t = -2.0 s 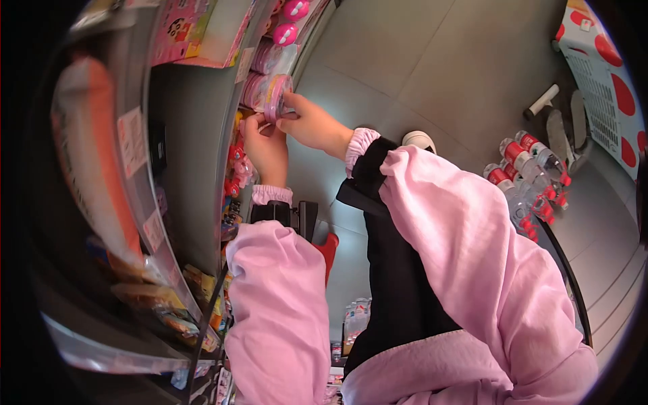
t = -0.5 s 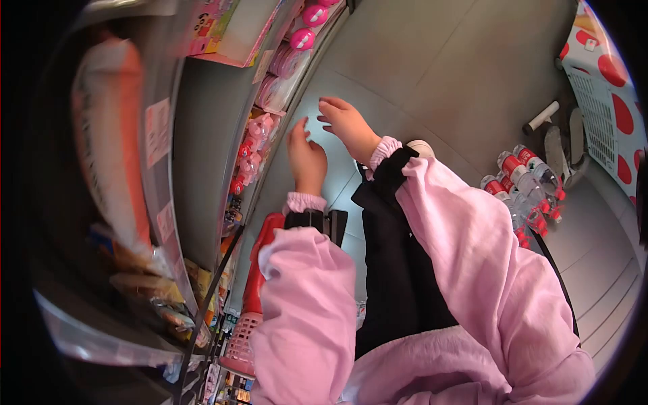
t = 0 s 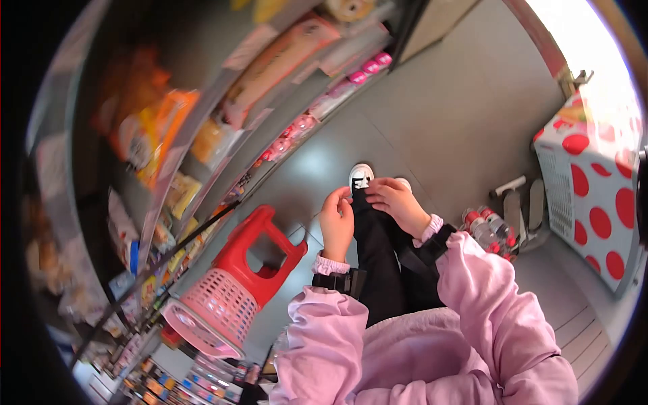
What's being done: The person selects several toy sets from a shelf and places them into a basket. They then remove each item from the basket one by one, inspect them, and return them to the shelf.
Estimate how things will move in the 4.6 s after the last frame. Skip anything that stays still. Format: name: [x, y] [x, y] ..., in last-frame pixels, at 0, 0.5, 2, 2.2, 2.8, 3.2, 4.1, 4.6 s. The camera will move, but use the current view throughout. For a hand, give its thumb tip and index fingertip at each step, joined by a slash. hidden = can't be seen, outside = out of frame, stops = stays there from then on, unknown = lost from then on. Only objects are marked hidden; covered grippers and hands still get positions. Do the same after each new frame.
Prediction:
round pink cartoon tin: hidden [163, 346] [176, 330] [171, 337] [174, 344] [246, 315] [360, 140] [336, 107]
left hand: [344, 200]/[346, 189] [260, 282]/[253, 272] [186, 326]/[189, 325] [184, 335]/[186, 332] [193, 339]/[189, 329] [256, 306]/[251, 289] [342, 155]/[337, 146] [324, 120]/[319, 112]
right hand: [378, 185]/[370, 184] [274, 272]/[267, 267] [189, 328]/[185, 318] [179, 332]/[173, 323] [191, 324]/[189, 313] [279, 279]/[274, 264] [360, 157]/[358, 145] [332, 122]/[332, 111]

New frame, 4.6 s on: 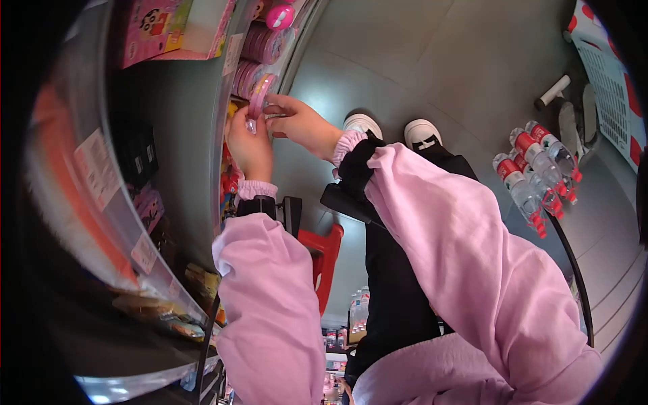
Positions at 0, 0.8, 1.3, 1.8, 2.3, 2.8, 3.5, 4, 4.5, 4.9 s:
round pink cartoon tin: [260, 96] [265, 80] stops
pink and blue Shin-chan toy box: [296, 372] [296, 372] [296, 372] [296, 372] [296, 372] [296, 372] [293, 372] [288, 371] [280, 386] [267, 404]
left hand: [261, 117]/[247, 109] [259, 105]/[253, 87] [285, 149]/[274, 123] [363, 353]/[356, 342] outside outside/[271, 404] [287, 370]/[285, 366] [278, 369]/[282, 363] [280, 386]/[278, 377] [272, 403]/[268, 392]
right hand: [268, 124]/[264, 98] [258, 103]/[257, 83] [298, 119]/[298, 106] [407, 336]/[387, 324] outside outside [302, 379]/[293, 376] [292, 377]/[284, 375] [279, 393]/[272, 386] outside/[250, 399]

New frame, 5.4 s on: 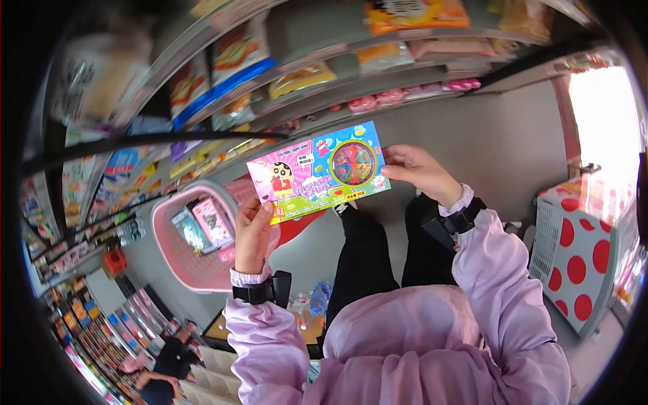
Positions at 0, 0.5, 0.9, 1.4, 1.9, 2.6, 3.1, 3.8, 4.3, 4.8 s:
pink and blue Shin-chan toy box: [319, 172] [467, 142] [489, 113] [484, 87] [479, 69] [463, 59] [470, 60] hidden hidden hidden
left hand: [267, 204]/[270, 190] [436, 148]/[429, 136] [465, 121]/[456, 103] [456, 98]/[451, 83] [451, 72]/[446, 63] [447, 65]/[438, 53] [446, 69]/[439, 63] [465, 156]/[461, 150] [426, 197]/[423, 188] [260, 231]/[257, 220]
right hand: [383, 168]/[375, 159] [500, 155]/[494, 148] [510, 128]/[510, 115] [506, 88]/[501, 90] [496, 71]/[497, 73] [476, 55]/[478, 59] [472, 74]/[473, 72] [498, 130]/[492, 124] [456, 179]/[448, 174] [329, 227]/[321, 220]

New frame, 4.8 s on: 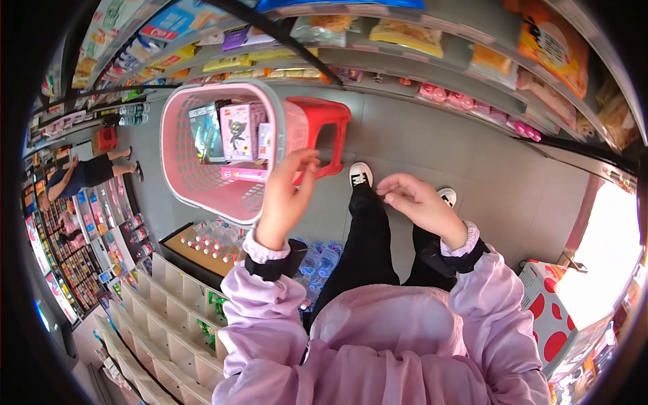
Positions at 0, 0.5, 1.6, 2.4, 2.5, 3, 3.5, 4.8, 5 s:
pink and purple Tom and Jerry box: [239, 132] [231, 132] [191, 139] [325, 91] [370, 105] [499, 155] [508, 152] [487, 96] [479, 82]
left hand: [312, 167]/[313, 153] [226, 162]/[225, 164] [199, 183]/[203, 175] [319, 153]/[296, 112] [364, 162]/[343, 119] [480, 188]/[477, 158] unknown
right hand: [390, 199]/[382, 187] [224, 140]/[223, 112] [198, 150]/[183, 135] [351, 124]/[344, 79] [399, 139]/[400, 99] [520, 186]/[525, 168] [502, 167]/[507, 159] [479, 106]/[495, 94] [478, 93]/[486, 83]

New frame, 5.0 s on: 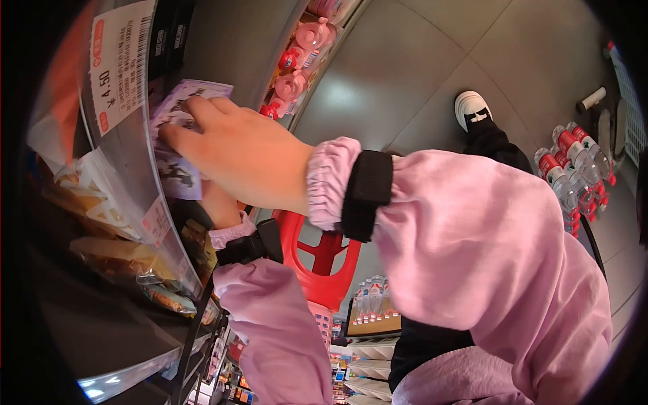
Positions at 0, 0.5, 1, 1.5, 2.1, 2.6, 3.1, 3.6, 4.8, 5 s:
pink and purple Tom and Jerry box: [188, 139] [167, 107] [166, 108] hidden hidden hidden hidden hidden hidden hidden
black holographic toy box: [256, 340] [256, 340] [256, 340] [256, 340] [256, 340] [256, 340] [256, 340] [261, 344] [271, 383] [278, 391]
right hand: [210, 161]/[180, 129] [201, 127]/[178, 86] [212, 132]/[190, 90] [286, 184]/[271, 161] [467, 316]/[459, 304] [473, 376]/[464, 368] outside/[308, 404] [267, 386]/[256, 377] outside/[252, 402] outside

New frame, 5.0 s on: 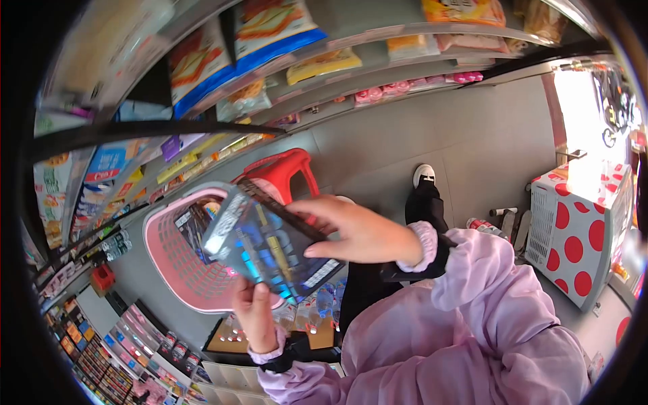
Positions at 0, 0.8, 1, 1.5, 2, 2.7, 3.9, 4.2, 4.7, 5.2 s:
black holographic toy box: [271, 244] [444, 142] [441, 142] [426, 101] [409, 55] [395, 47] hidden hidden hidden hidden
left hand: [258, 283]/[256, 268] [441, 140]/[438, 139] [442, 141]/[440, 141] [429, 105]/[426, 102] [407, 62]/[405, 56] [399, 52]/[396, 46] [445, 187]/[446, 180] [400, 198]/[401, 185] [209, 282]/[205, 268] [196, 246]/[191, 242]
right hand: [312, 256]/[294, 208] [480, 143]/[473, 134] [472, 142]/[468, 132] [459, 114]/[457, 106] [439, 78]/[442, 67] [421, 61]/[420, 47] [460, 174]/[454, 171] [419, 187]/[409, 185] [229, 271]/[220, 263] [208, 246]/[209, 230]

